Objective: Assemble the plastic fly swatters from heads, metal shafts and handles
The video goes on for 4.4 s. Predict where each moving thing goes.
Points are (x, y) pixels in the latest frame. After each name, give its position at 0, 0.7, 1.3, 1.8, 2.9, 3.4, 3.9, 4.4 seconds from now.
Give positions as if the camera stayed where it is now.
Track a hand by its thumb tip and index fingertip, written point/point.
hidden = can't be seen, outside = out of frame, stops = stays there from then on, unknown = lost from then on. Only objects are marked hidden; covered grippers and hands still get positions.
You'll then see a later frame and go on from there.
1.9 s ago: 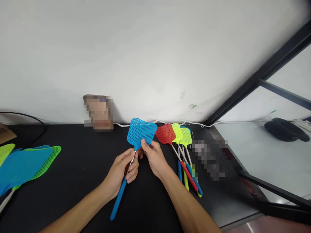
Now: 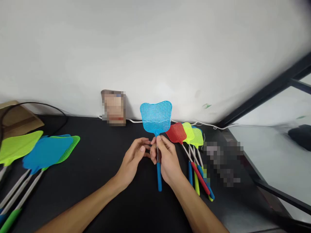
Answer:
blue fly swatter head: (156, 117) (143, 128) (147, 137) (143, 129) (156, 139) (182, 154) (152, 136) (180, 157)
telescopic metal shaft: (158, 151) (146, 160) (150, 178) (138, 173) (136, 194) (140, 205) (134, 186) (133, 210)
blue fly swatter handle: (159, 177) (144, 188) (150, 212) (180, 231) hidden (150, 150) stops
left hand: (145, 146)/(150, 143) (147, 150)/(153, 155) (153, 160)/(153, 168) (144, 146)/(149, 148) (151, 161)/(148, 172) (160, 176)/(151, 188) (145, 151)/(145, 162) (157, 181)/(150, 193)
right hand: (158, 137)/(152, 145) (149, 180)/(138, 187) (154, 196)/(143, 200) (165, 219)/(167, 217) (159, 145)/(158, 150) (163, 146)/(168, 156) (158, 147)/(153, 144) (165, 144)/(168, 155)

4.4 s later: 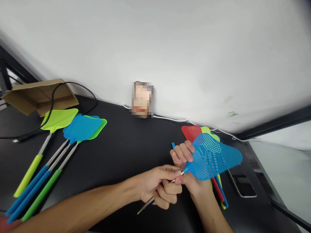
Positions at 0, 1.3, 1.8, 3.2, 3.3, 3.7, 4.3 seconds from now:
blue fly swatter head: (212, 157) (179, 141) (171, 140) (166, 142) stops
telescopic metal shaft: (160, 194) (154, 147) (161, 133) (154, 151) (154, 151) (152, 135) (151, 133)
blue fly swatter handle: (173, 146) (173, 146) hidden (173, 173) (170, 171) (171, 161) (174, 160)
left hand: (184, 174)/(176, 183) (162, 139)/(161, 124) (159, 147)/(167, 133) (159, 141)/(155, 147) (160, 139)/(156, 145) (149, 125)/(152, 132) (147, 125)/(149, 130)
right hand: (192, 142)/(193, 153) (186, 140)/(189, 135) (171, 152)/(177, 135) (170, 165)/(174, 168) (170, 164)/(173, 167) (169, 160)/(172, 163) (170, 156)/(171, 156)

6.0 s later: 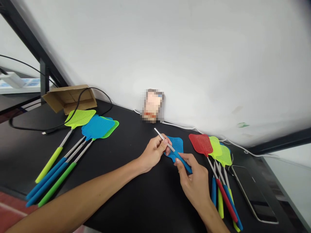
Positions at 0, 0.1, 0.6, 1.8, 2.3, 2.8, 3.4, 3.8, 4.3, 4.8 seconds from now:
telescopic metal shaft: (165, 140) (165, 140) (166, 140) (215, 165) (208, 159) (195, 153) (237, 168) (212, 159) (200, 155) (198, 155)
blue fly swatter handle: (183, 162) (184, 163) (181, 169) (161, 179) (169, 160) (170, 161) (181, 167) (174, 163) (170, 161) (169, 162)
left hand: (170, 139)/(170, 145) (170, 139)/(171, 146) (172, 140)/(172, 147) (193, 171)/(177, 180) (181, 161)/(173, 169) (183, 157)/(177, 167) (188, 168)/(179, 176) (182, 156)/(175, 169) (181, 154)/(174, 167) (180, 154)/(173, 167)
right hand: (178, 161)/(177, 158) (177, 161)/(177, 160) (177, 156)/(171, 163) (250, 153)/(248, 157) (241, 152)/(239, 156) (210, 147)/(203, 149) (285, 163)/(283, 169) (244, 150)/(238, 157) (220, 148)/(214, 152) (214, 149)/(215, 155)

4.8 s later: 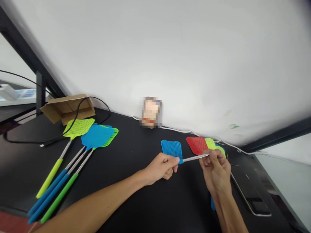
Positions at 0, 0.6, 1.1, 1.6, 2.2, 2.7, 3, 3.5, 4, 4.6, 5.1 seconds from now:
blue fly swatter head: (172, 149) (172, 149) (172, 149) (179, 152) (194, 137) (193, 136) (191, 136) (191, 136) (189, 136) (193, 144) (190, 142)
telescopic metal shaft: (195, 157) (184, 162) (159, 145) (165, 150) (167, 158) (169, 159) (170, 160) (170, 160) (169, 160) (169, 164) (172, 167)
blue fly swatter handle: (170, 166) (162, 180) (154, 171) (153, 176) (150, 181) (150, 181) (150, 181) (150, 181) (149, 181) (148, 185) (152, 191)
left hand: (180, 157)/(174, 171) (184, 167)/(187, 171) (162, 138)/(165, 142) (169, 143)/(172, 148) (174, 149)/(176, 155) (176, 152)/(181, 155) (177, 153)/(182, 157) (177, 153)/(182, 157) (176, 152)/(182, 157) (179, 157)/(181, 164) (180, 159)/(179, 167)
right hand: (210, 151)/(211, 156) (193, 153)/(193, 157) (167, 148)/(183, 139) (178, 149)/(182, 155) (194, 142)/(191, 144) (193, 143)/(190, 149) (191, 144)/(188, 149) (191, 144)/(187, 148) (189, 144)/(186, 151) (189, 148)/(191, 162) (193, 143)/(190, 150)

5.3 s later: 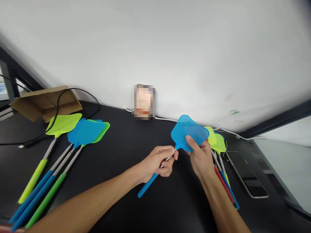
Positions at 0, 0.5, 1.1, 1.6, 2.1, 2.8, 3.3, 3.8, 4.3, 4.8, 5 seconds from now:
blue fly swatter head: (189, 134) (195, 135) (193, 131) (193, 131) (191, 132) (186, 129) (193, 125) (191, 130) (189, 134) (190, 132) (195, 134)
telescopic metal shaft: (168, 159) (172, 160) (170, 160) (170, 162) (168, 160) (167, 158) (179, 156) (194, 158) (209, 160) stops
blue fly swatter handle: (148, 185) (153, 183) (150, 187) (152, 186) (151, 186) (148, 185) (166, 182) (187, 183) (205, 183) (207, 190) (209, 194)
left hand: (176, 148)/(175, 159) (178, 151)/(180, 161) (175, 150)/(175, 162) (177, 151)/(179, 162) (176, 150)/(178, 161) (174, 147)/(179, 156) (178, 151)/(188, 158) (185, 168)/(190, 178) (109, 166)/(114, 158) (66, 168)/(56, 169) (69, 167)/(57, 171)
right hand: (188, 136)/(192, 145) (193, 134)/(196, 146) (187, 136)/(181, 137) (185, 140)/(191, 150) (183, 139)/(182, 149) (183, 138)/(187, 146) (196, 133)/(195, 140) unknown

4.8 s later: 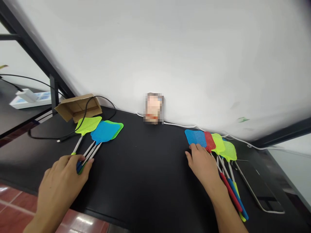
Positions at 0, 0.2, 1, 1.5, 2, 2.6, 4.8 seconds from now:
blue fly swatter head: (196, 137) (201, 139) (207, 140) stops
blue fly swatter handle: (213, 195) (214, 199) (215, 181) stops
blue fly swatter with metal shaft and blue grip: (91, 152) (92, 153) (142, 158) (178, 162) (177, 155) (170, 158) (179, 171)
right hand: (189, 151)/(190, 150) (202, 156)/(197, 153) (196, 151)/(198, 150) (190, 142)/(183, 147) (188, 140)/(186, 147) (182, 142)/(180, 150) (181, 194)/(176, 201)

